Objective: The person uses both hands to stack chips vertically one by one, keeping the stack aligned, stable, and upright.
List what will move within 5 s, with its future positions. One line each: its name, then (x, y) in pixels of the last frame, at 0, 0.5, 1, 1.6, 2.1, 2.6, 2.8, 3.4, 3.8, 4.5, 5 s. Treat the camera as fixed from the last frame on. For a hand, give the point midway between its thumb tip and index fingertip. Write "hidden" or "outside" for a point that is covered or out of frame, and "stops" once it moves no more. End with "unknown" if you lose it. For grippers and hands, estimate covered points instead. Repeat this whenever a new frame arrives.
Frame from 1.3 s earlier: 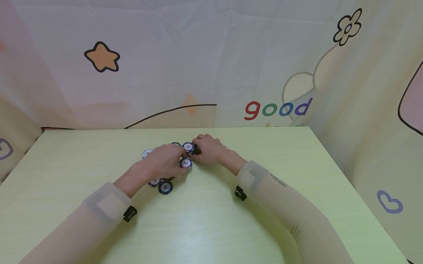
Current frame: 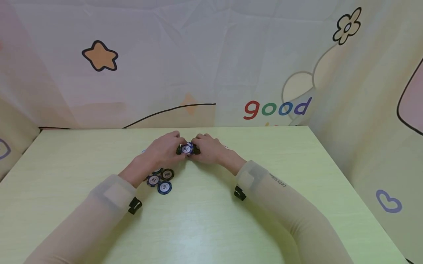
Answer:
brown poker chip: (167, 175) (167, 175) (167, 175) (167, 175) (167, 175) (167, 175) (168, 174) (175, 172) (177, 171) (177, 172) (184, 165)
left hand: (189, 149) (189, 149) (189, 147) (189, 147) (187, 151) (176, 166) (174, 169) (179, 169) (180, 170) (179, 172) (186, 165)
right hand: (193, 150) (193, 150) (193, 150) (193, 150) (196, 150) (202, 149) stops

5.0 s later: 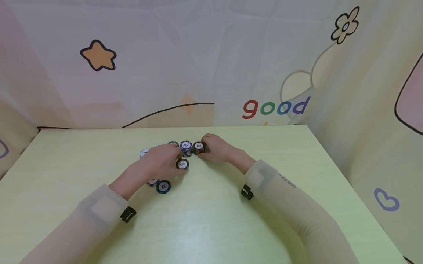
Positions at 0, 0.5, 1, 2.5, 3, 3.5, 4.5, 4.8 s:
brown poker chip: (182, 164) (193, 153) (198, 148) (199, 146) stops
left hand: (185, 165) (195, 154) (199, 149) (200, 146) (191, 146) (191, 146) (170, 182) (168, 187)
right hand: (202, 150) (202, 150) (203, 150) (202, 150) (202, 150) (202, 150) (183, 145) (178, 146)

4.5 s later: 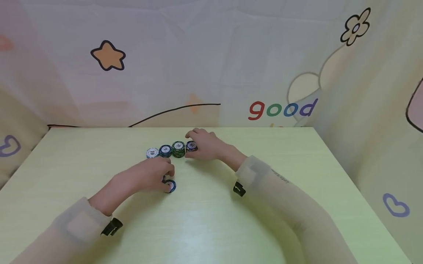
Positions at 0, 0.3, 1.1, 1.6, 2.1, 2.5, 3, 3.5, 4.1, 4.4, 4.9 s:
blue poker chip: (169, 186) (169, 186) (169, 186) (169, 186) (162, 168) (160, 153) (162, 151) (163, 150) stops
left hand: (175, 181) (173, 186) (173, 186) (172, 184) (167, 167) (164, 154) (167, 150) (166, 150) (167, 150) (167, 150) (163, 165)
right hand: (189, 145) (184, 146) (183, 147) (177, 148) (174, 150) stops

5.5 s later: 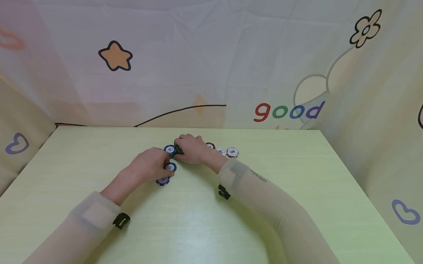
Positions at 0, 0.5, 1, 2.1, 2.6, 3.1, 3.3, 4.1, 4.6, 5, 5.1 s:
blue poker chip: (170, 167) (170, 167) (168, 154) (169, 149) (170, 149) (170, 149) (170, 149) (170, 149) (170, 149) hidden hidden
purple poker chip: (163, 180) (163, 180) (163, 180) (163, 180) (163, 180) (163, 179) (164, 179) (165, 179) (175, 169) (186, 156) (188, 155)
left hand: (173, 170) (173, 168) (172, 154) (172, 150) (171, 152) (170, 172) (171, 176) (168, 178) (180, 168) (190, 156) (191, 155)
right hand: (179, 151) (179, 152) (179, 151) (179, 151) (178, 151) (188, 148) (194, 148) (203, 151) stops

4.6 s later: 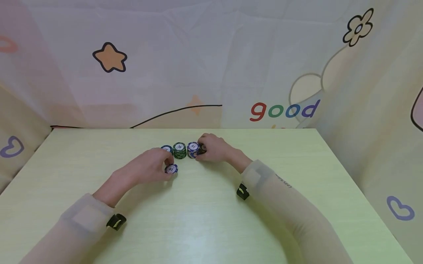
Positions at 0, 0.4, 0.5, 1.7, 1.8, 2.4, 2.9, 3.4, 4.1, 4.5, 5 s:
purple poker chip: (171, 169) (182, 156) (184, 155) (191, 147) stops
left hand: (176, 169) (186, 156) (188, 155) (194, 148) (194, 149) (193, 149) (193, 149) (194, 148) (194, 148) (185, 151) (164, 165)
right hand: (199, 151) (199, 151) (199, 151) (199, 151) (199, 151) (198, 151) (199, 151) (198, 149) (199, 150) (206, 149) (209, 151)

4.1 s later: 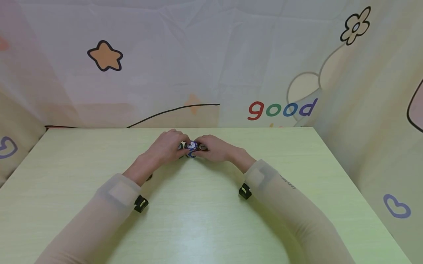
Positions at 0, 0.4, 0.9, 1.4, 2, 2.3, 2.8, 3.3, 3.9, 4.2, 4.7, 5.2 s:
brown poker chip: (149, 177) (149, 177) (149, 177) (145, 174) (146, 175) (147, 175) (160, 165) (173, 162) (193, 156) (200, 152) (203, 151) (204, 149)
left hand: (192, 147) (183, 150) (161, 165) (153, 177) (151, 176) (151, 176) (164, 166) (176, 162) (194, 156) (202, 152) (204, 152) (205, 150)
right hand: (196, 149) (204, 148) (206, 150) stops

